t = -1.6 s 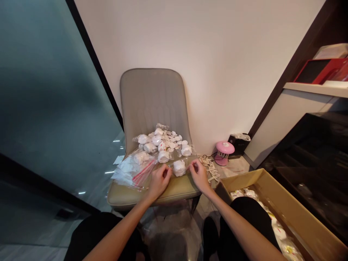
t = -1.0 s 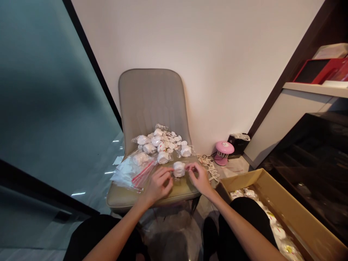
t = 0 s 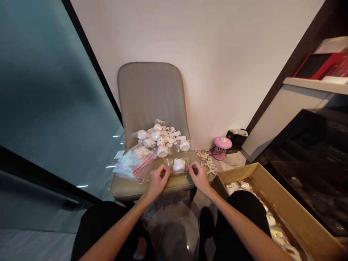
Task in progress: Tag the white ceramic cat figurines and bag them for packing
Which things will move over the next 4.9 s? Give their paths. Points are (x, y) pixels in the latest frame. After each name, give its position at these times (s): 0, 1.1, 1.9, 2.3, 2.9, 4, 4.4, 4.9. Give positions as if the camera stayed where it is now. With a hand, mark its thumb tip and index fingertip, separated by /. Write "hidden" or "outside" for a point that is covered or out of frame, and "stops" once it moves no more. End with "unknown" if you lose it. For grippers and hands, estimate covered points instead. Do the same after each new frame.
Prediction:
white cat figurine in a clear bag: (179, 165) (178, 166) (179, 166) (178, 166) (178, 165) (179, 167) (177, 164) (145, 134)
left hand: (169, 171)/(170, 174) (167, 161)/(167, 168) (172, 165)/(168, 168) (166, 163)/(165, 165) (178, 185)/(179, 167) (176, 180)/(171, 163) (175, 174)/(171, 160) (147, 134)/(140, 129)
right hand: (190, 168)/(189, 170) (188, 161)/(187, 166) (187, 162)/(189, 161) (197, 156)/(196, 155) (184, 177)/(183, 161) (182, 175)/(186, 161) (181, 170)/(183, 159) (181, 155)/(177, 156)

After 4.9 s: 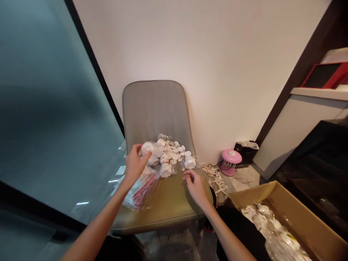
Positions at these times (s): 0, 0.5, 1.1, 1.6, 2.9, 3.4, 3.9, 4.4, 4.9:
white cat figurine in a clear bag: (148, 150) (151, 141) stops
white ceramic cat figurine: hidden hidden (166, 153) (164, 156) (201, 185) (196, 182) (235, 187) (232, 197) (211, 194)
clear plastic bag: hidden hidden hidden (143, 187) (186, 195) (186, 203) (191, 204) (188, 200) (175, 211)
left hand: (150, 152)/(143, 146) (149, 153)/(147, 148) (145, 187)/(147, 185) (141, 182)/(143, 184) (184, 183)/(186, 183) (180, 195)/(183, 192) (178, 197)/(180, 194) (177, 197)/(179, 193) (174, 200)/(176, 197)
right hand: (187, 176)/(183, 176) (177, 174)/(172, 174) (160, 161)/(166, 156) (163, 158)/(167, 154) (205, 177)/(203, 176) (200, 173)/(198, 172) (237, 180)/(231, 177) (241, 191)/(229, 186) (216, 185)/(212, 184)

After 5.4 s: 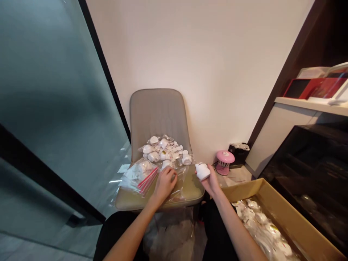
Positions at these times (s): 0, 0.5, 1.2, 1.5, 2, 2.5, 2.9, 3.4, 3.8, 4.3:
white ceramic cat figurine: (202, 171) (194, 184) (194, 190) (186, 197) (184, 203) (183, 195) stops
clear plastic bag: (175, 186) (181, 192) (181, 193) (181, 184) (185, 190) (184, 185) (184, 184) (183, 185) (183, 185) (183, 190)
left hand: (176, 176)/(177, 177) (180, 187)/(178, 183) (184, 189)/(184, 190) (181, 191)/(182, 191) (181, 184)/(182, 187) (178, 183)/(179, 186) (179, 184)/(180, 186) (179, 185)/(179, 187) (178, 185)/(178, 188) (184, 194)/(180, 189)
right hand: (206, 165)/(201, 165) (195, 178)/(196, 176) (202, 187)/(199, 184) (194, 198)/(191, 190) (190, 200)/(186, 195) (187, 197)/(188, 188) (187, 190)/(188, 186) (187, 193)/(188, 186) (186, 193)/(185, 188) (189, 191)/(186, 188)

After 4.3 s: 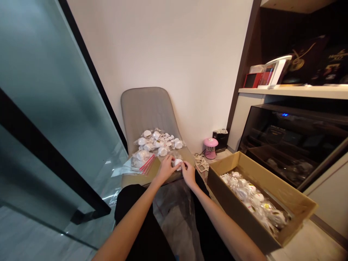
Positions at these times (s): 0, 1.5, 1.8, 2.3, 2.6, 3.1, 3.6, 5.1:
left hand: (179, 164)/(175, 162) (177, 168)/(179, 161) (176, 165)/(174, 158) (173, 165)/(169, 160) (171, 164)/(168, 159) (170, 164)/(171, 163) (171, 164)/(170, 165) unknown
right hand: (183, 162)/(180, 163) (184, 168)/(182, 165) (184, 168)/(183, 166) (183, 170)/(184, 165) (179, 168)/(183, 160) (177, 166)/(178, 158) (178, 164)/(179, 161) (181, 161)/(182, 160)

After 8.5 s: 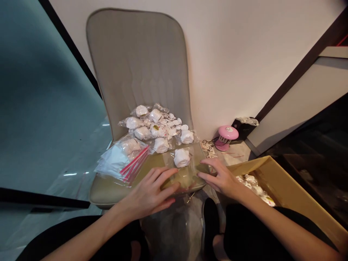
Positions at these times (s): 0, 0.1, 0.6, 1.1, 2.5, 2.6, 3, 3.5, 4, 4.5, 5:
left hand: (172, 196)/(178, 186) (172, 192)/(180, 186) (173, 183)/(182, 168) (170, 187)/(173, 188) (174, 187)/(174, 186) (175, 186)/(177, 185) (173, 184)/(178, 183) (164, 190)/(171, 186) (165, 183)/(165, 195) (169, 188)/(169, 199) (168, 191)/(170, 199)
right hand: (208, 176)/(199, 175) (205, 177)/(196, 175) (200, 176)/(198, 178) (202, 179)/(199, 178) (198, 180)/(195, 181) (198, 180)/(194, 180) (199, 178)/(194, 178) (202, 192)/(194, 182) (180, 198)/(171, 194) (172, 194)/(166, 191) (172, 194)/(167, 192)

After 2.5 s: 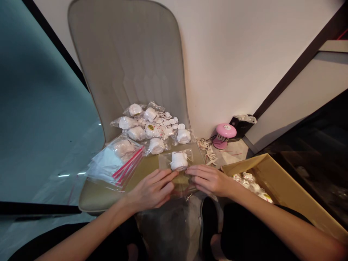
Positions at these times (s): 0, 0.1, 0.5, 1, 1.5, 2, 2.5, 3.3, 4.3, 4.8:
left hand: (170, 191)/(170, 190) (170, 190)/(173, 189) (169, 188)/(174, 187) (160, 194)/(167, 190) (159, 188)/(160, 200) (164, 193)/(165, 204) (163, 196)/(166, 205) (164, 196)/(168, 203) (163, 198)/(165, 206) (162, 195)/(162, 205)
right hand: (195, 184)/(192, 184) (195, 183)/(191, 183) (197, 181)/(191, 181) (200, 196)/(191, 186) (176, 205)/(166, 201) (168, 199)/(161, 196) (167, 200)/(162, 198) (167, 198)/(162, 198) (168, 200)/(166, 201) (169, 199)/(164, 196)

